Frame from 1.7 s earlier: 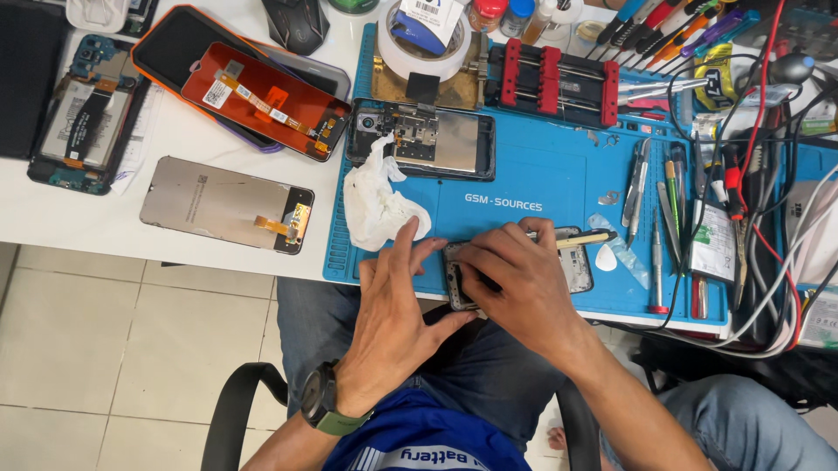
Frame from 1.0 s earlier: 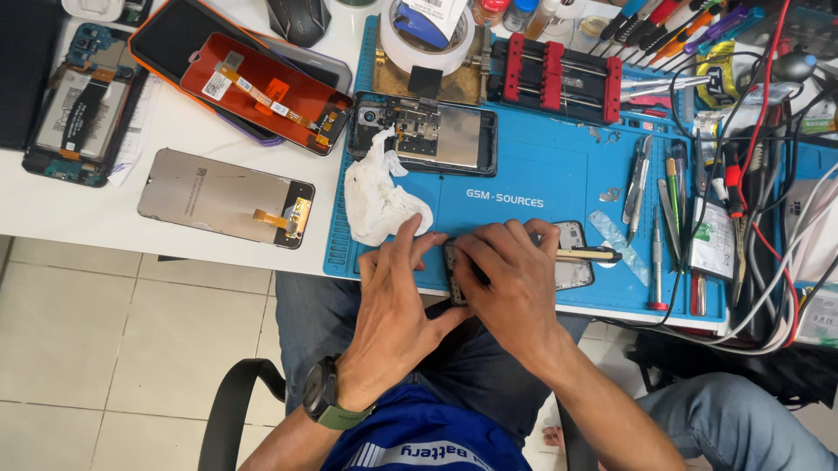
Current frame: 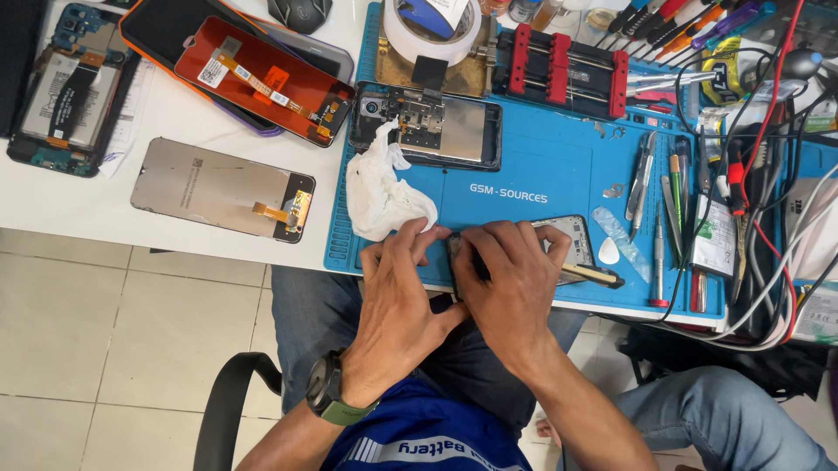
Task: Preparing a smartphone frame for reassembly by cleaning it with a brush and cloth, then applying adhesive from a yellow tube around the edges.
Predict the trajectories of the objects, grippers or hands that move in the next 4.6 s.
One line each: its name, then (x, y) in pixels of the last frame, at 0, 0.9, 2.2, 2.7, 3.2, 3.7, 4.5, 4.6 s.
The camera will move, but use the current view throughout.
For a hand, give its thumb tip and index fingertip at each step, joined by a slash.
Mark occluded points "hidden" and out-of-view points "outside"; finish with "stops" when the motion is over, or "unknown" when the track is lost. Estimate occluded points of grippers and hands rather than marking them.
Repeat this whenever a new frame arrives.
left hand: (462, 310)/(428, 232) (466, 307)/(435, 240) (479, 313)/(430, 239) (477, 313)/(430, 239) (474, 313)/(432, 240) (465, 312)/(434, 242) (473, 307)/(436, 246) (476, 310)/(435, 246)
right hand: (468, 243)/(466, 249) (472, 243)/(470, 250) (467, 258)/(461, 265) (468, 253)/(464, 260) (472, 259)/(466, 267) (473, 269)/(466, 277) (475, 283)/(470, 295) (474, 281)/(470, 294)

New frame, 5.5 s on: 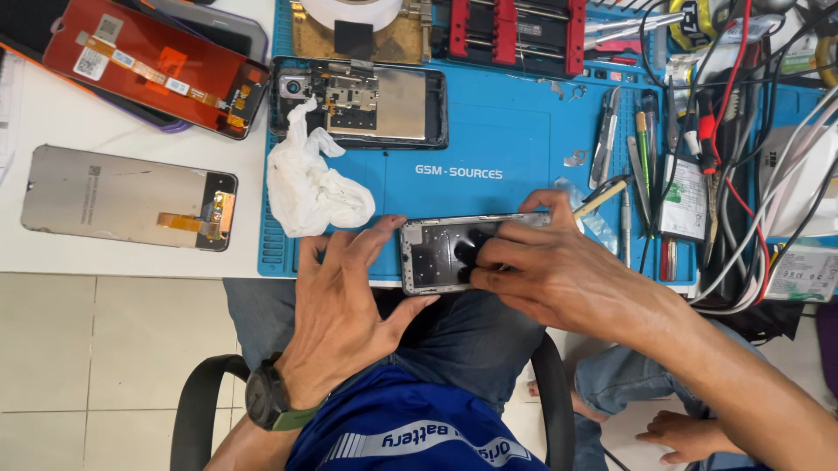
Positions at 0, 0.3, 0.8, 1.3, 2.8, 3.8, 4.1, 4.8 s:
smartphone frame: (477, 254) (481, 254) (485, 259) (506, 220) (473, 214) (480, 230) stops
cream and black utility knife: (579, 212) (652, 219) (730, 226) (663, 302) (536, 266) (516, 195) (520, 197) (527, 204)
left hand: (438, 301)/(390, 241) (439, 303)/(397, 243) (431, 289)/(420, 206) (442, 200)/(513, 124) (462, 304)/(375, 241) (454, 299)/(350, 244) (451, 303)/(355, 244) (455, 303)/(379, 261)
right hand: (492, 285)/(477, 292) (548, 283)/(541, 293) (609, 250)/(598, 254) (578, 272)/(564, 262) (435, 241)/(423, 239) (408, 239)/(406, 242) (427, 252)/(414, 261) (427, 263)/(424, 267)

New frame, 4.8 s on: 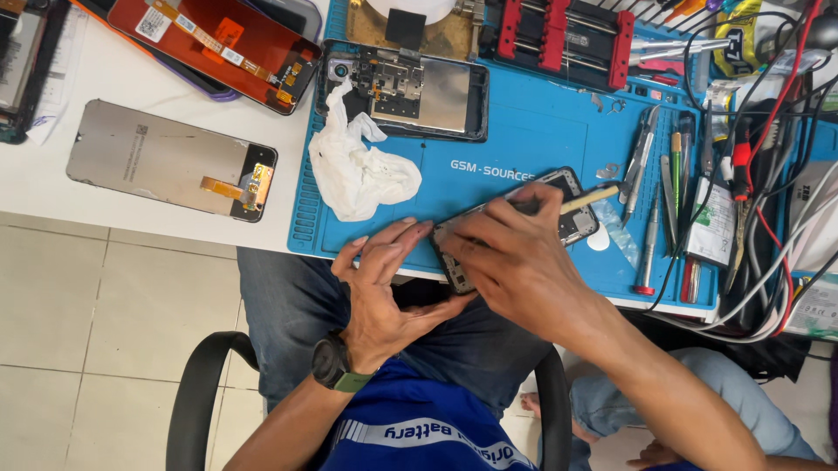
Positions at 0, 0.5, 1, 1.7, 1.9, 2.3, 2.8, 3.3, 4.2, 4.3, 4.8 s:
cream and black utility knife: (562, 208) (565, 213) (550, 203) (574, 232) (577, 242) (582, 237) (570, 217) (570, 218) (589, 255) (585, 264) (574, 271)
left hand: (474, 300)/(407, 250) (475, 303)/(428, 237) (475, 304)/(429, 235) (474, 306)/(413, 255) (475, 305)/(414, 262) (475, 305)/(415, 262) (479, 304)/(415, 260) (478, 303)/(417, 269) stops
right hand: (454, 256)/(450, 261) (466, 278)/(459, 288) (478, 280)/(469, 299) (462, 247)/(450, 256) (469, 261)/(454, 266) (473, 273)/(461, 284) (465, 249)/(451, 258) (464, 253)/(453, 263) (478, 237)/(474, 237) (471, 240)/(475, 240) (463, 251)/(465, 255)

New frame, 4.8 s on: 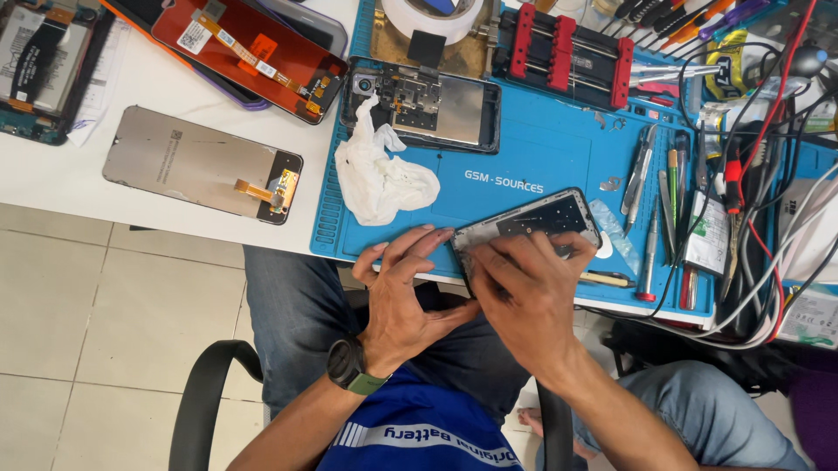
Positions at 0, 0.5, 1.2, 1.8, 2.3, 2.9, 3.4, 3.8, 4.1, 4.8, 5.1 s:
smartphone frame: (525, 243) (523, 241) (527, 243) (527, 243) (527, 245) (529, 241) (529, 241) (529, 241) (530, 231) (218, 219) (241, 244)
cream and black utility knife: (580, 275) (593, 268) (572, 235) (567, 213) (582, 246) (552, 342) (670, 248) (685, 238) (695, 231) (718, 216) (718, 216)
left hand: (488, 305)/(436, 270) (490, 303)/(437, 271) (485, 300)/(436, 272) (485, 303)/(435, 276) (486, 302)/(437, 274) (500, 331)/(496, 285) (421, 233)/(426, 231) (527, 260)/(529, 214) (529, 285)/(553, 189) (267, 244)/(243, 191) (226, 251)/(270, 209)
right hand: (474, 256)/(476, 260) (493, 231)/(495, 235) (467, 259)/(475, 271) (471, 251)/(482, 266) (484, 284)/(490, 301) (507, 320)/(501, 306) (627, 244)/(631, 235) (669, 185)/(670, 171) (701, 139)/(705, 124) (438, 165)/(437, 154) (434, 159)/(437, 165)

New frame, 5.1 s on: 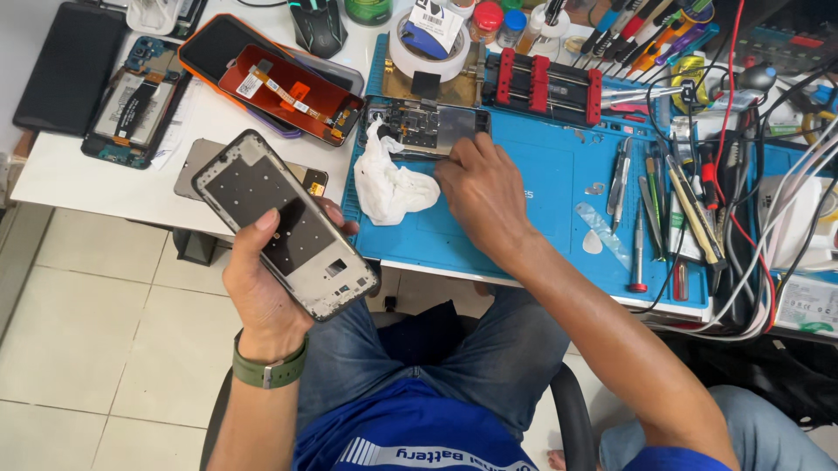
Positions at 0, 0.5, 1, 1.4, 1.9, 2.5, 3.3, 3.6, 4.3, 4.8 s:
smartphone frame: (285, 225) (286, 232) (294, 240) (307, 236) (323, 232) (375, 192) (399, 201) (382, 199) (395, 185) (387, 192)
small black cleaning brush: hidden hidden hidden hidden hidden hidden (511, 228) (515, 262) (496, 256) (473, 276)
left hand: (276, 224)/(307, 199) (287, 233)/(317, 214) (301, 238)/(324, 210) (310, 227)/(340, 213) (262, 218)/(355, 200) (309, 170)/(387, 137) (331, 196)/(413, 159) (317, 194)/(393, 157) (328, 176)/(412, 140) (321, 189)/(396, 145)
right hand: (439, 174)/(443, 180) (449, 251)/(449, 246) (395, 203)/(397, 203) (400, 218)/(399, 221) (400, 232)/(406, 231) (742, 204)/(749, 194) (490, 235)/(493, 233) (505, 275)/(514, 272) (465, 289)/(471, 280) (455, 295)/(461, 297)

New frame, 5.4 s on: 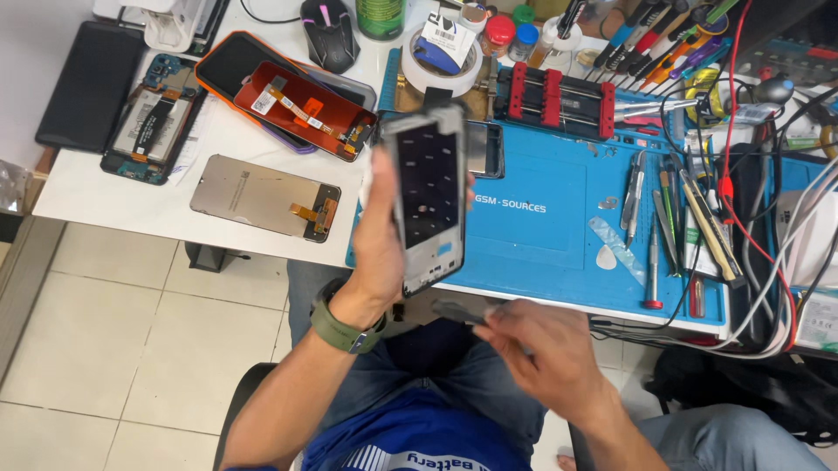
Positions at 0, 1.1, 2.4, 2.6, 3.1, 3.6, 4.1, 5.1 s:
smartphone frame: (426, 200) (415, 209) (402, 229) (443, 247) (436, 246) (415, 225) (385, 195) (427, 208)
small black cleaning brush: (495, 327) (495, 305) (530, 284) (504, 227) (533, 192) (521, 227) (497, 273) (478, 321)
left hand: (375, 166)/(457, 155) (354, 183)/(439, 174) (352, 227)/(398, 184) (383, 245)/(429, 206) (381, 252)/(424, 211) (363, 233)/(406, 183) (313, 195)/(393, 146) (363, 193)/(451, 168)
right hand: (475, 331)/(487, 325) (489, 317)/(496, 316) (519, 290)/(519, 289) (501, 230)/(502, 227) (518, 202)/(522, 208) (511, 240)/(516, 229) (486, 303)/(489, 292) (471, 333)/(476, 315)

